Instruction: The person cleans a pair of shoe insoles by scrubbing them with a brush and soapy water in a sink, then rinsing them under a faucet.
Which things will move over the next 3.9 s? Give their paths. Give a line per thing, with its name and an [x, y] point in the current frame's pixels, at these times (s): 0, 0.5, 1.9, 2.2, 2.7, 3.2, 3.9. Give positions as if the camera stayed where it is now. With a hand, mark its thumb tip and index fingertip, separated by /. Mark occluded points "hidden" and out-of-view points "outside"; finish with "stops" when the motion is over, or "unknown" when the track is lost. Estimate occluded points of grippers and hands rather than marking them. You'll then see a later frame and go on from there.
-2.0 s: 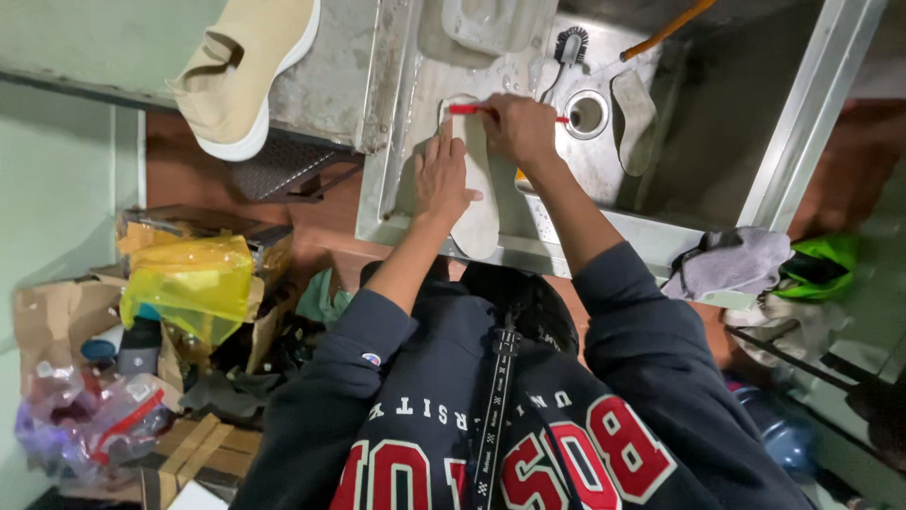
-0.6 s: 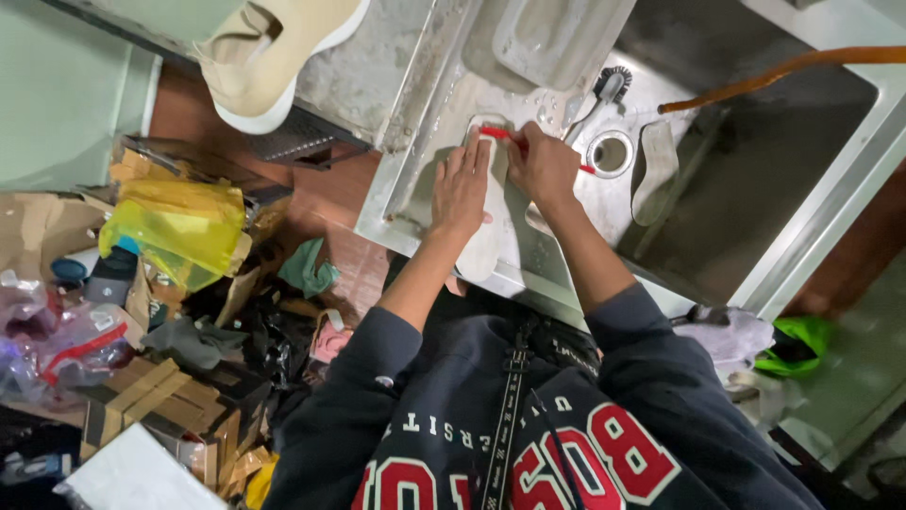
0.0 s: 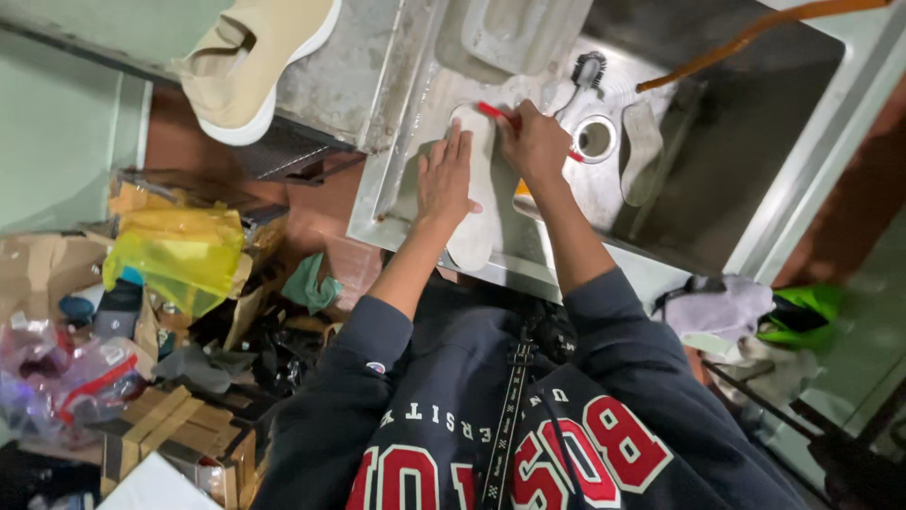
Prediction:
white insole: [474, 188] [471, 190] [536, 157] [544, 159] stops
red toothbrush: [518, 126] [628, 220] [599, 208] stops
orange faucet hose: [743, 37] [743, 37] [773, 64] [769, 65] [749, 69] [821, 57] [769, 78]
left hand: [477, 210]/[466, 132] [470, 134]/[463, 116] [514, 176]/[517, 163] [521, 150]/[513, 168] [512, 152]/[523, 149] [505, 164]/[516, 147] [511, 171]/[523, 161]
right hand: [500, 116]/[517, 121] [631, 230]/[630, 210] [606, 128]/[600, 131] [596, 141]/[590, 140] [578, 145]/[578, 140] [628, 135]/[626, 133] [596, 148]/[593, 154]

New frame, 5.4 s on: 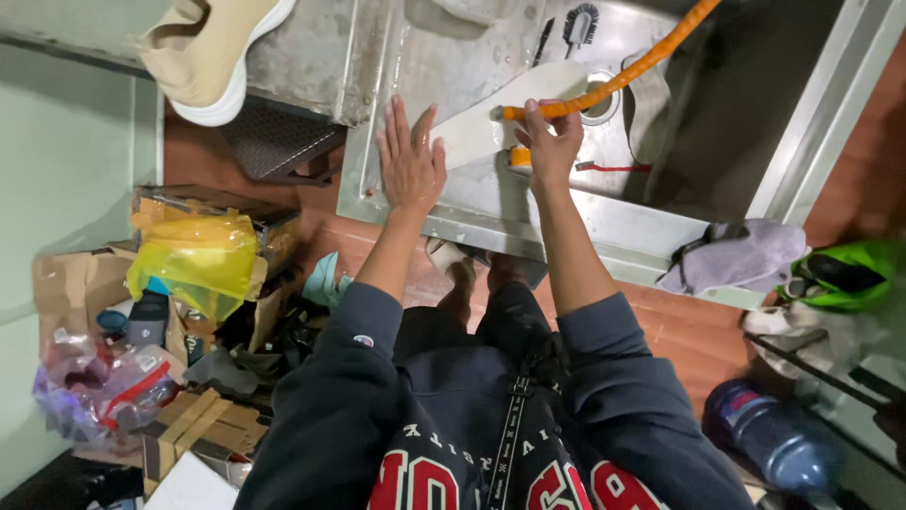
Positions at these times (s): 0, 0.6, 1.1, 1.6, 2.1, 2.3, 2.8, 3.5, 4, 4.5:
white insole: [498, 119] [523, 81] [511, 67] [482, 102] [553, 81] [539, 88] [557, 113] [545, 139] [551, 135] [526, 88]
orange faucet hose: [634, 68] [653, 16] [703, 4] [729, 28] [703, 33] [711, 50] [728, 54] [741, 64] [759, 55] [658, 4]
left hand: [439, 141]/[430, 108] [488, 128]/[455, 79] [478, 97]/[453, 105] [444, 131]/[429, 130] [489, 89]/[491, 96] [517, 104]/[518, 86] [529, 128]/[550, 115] [543, 148]/[536, 127] [542, 134]/[538, 122] [486, 123]/[469, 110]
right hand: [530, 100]/[543, 101] [495, 75]/[511, 80] [522, 89]/[532, 87] [575, 77]/[579, 75] [544, 112]/[549, 107] [561, 113]/[564, 110] [587, 117]/[588, 114] [606, 130]/[610, 125] [641, 118]/[645, 114] [616, 112]/[606, 116]

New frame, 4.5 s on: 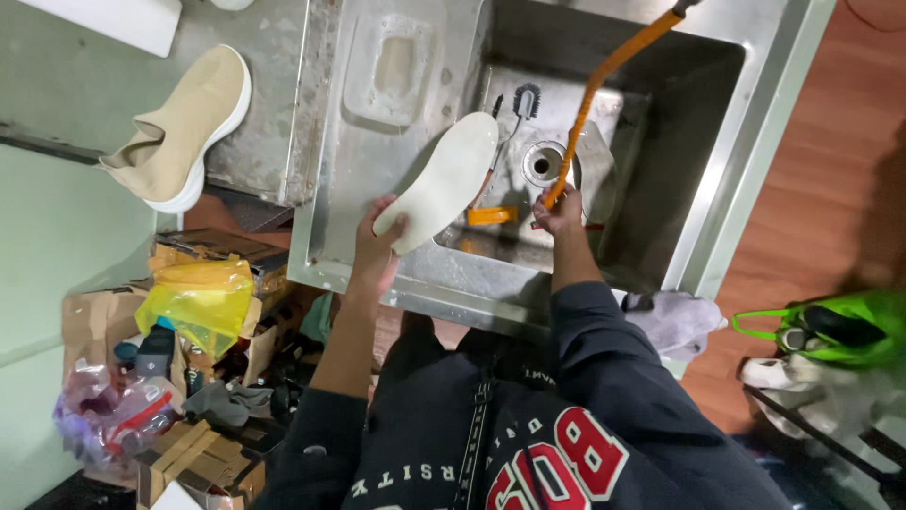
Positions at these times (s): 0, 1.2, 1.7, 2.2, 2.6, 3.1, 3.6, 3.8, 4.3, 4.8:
white insole: [442, 181] [455, 197] [471, 200] [483, 202] [490, 203] [496, 224] [494, 211] [500, 206] [497, 220] [505, 196]
orange faucet hose: [592, 88] [612, 96] [591, 162] [601, 128] [589, 118] [548, 140] [593, 142] [644, 140] [594, 147] [613, 143]
left hand: [405, 212]/[393, 200] [440, 207]/[435, 199] [615, 47]/outside [584, 39]/outside [485, 203]/[495, 185] [497, 215]/[497, 214] [489, 213]/[485, 195] [486, 216]/[488, 200] [493, 198]/[492, 201] [506, 226]/[512, 189]
right hand: [563, 181]/[553, 184] [574, 192]/[568, 198] [563, 189]/[553, 188] [559, 194]/[558, 203] [564, 171]/[549, 181] [505, 199]/[515, 187] [527, 194]/[540, 182] [556, 180]/[570, 172] [507, 215]/[519, 203] [524, 205]/[536, 197]

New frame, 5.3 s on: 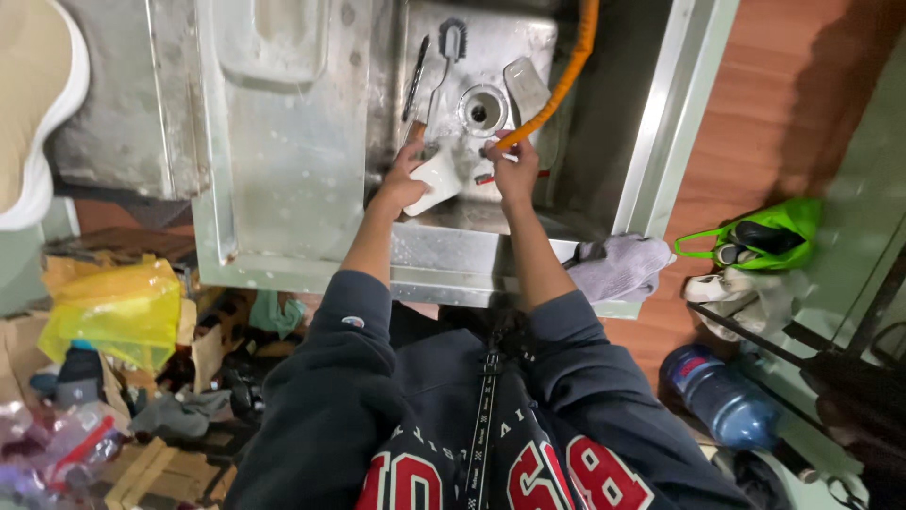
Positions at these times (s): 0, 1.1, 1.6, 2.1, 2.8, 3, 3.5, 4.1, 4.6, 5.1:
white insole: [435, 180] [357, 148] [265, 150] [173, 129] [160, 120] [169, 126] [134, 49] [100, 25] stops
orange faucet hose: [571, 74] [547, 26] [542, 19] [534, 8] stops
left hand: [431, 190]/[423, 145] [355, 174]/[346, 144] [246, 166]/[245, 153] [148, 142]/[156, 130] [134, 145]/[148, 121] [146, 150]/[158, 127] [115, 79]/outside [185, 169]/[172, 133] [96, 183]/[33, 154] outside
right hand: [489, 142]/[502, 132] [535, 164]/[530, 147] [517, 129]/[520, 171] [238, 230]/[245, 193] [399, 141]/[423, 117] [205, 178]/[223, 130] [374, 167]/[411, 152] [350, 180]/[378, 170] [341, 201]/[367, 182] [419, 209]/[424, 195]

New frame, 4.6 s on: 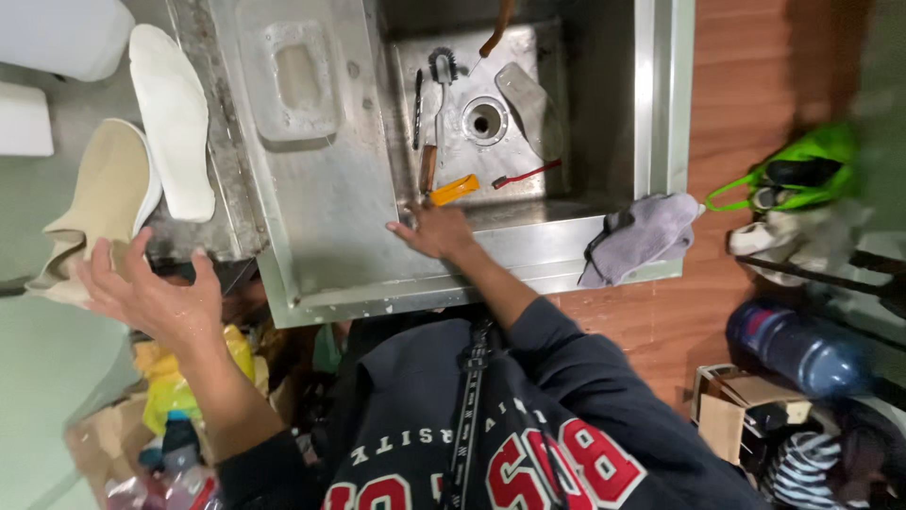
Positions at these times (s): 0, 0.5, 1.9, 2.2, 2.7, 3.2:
dirty greyish insole: [528, 109] [528, 109] [523, 95] [504, 105] [479, 106] [521, 108]
left hand: [196, 253]/[151, 239] [113, 283]/[71, 284] [312, 271]/[285, 269] [317, 276]/[276, 267] [323, 284]/[300, 281] [319, 278]/[300, 276]
right hand: [386, 224]/[403, 204] [455, 216]/[456, 203] [531, 106]/[548, 99] [512, 106]/[517, 102] [489, 91]/[504, 90] [515, 119]/[528, 118]

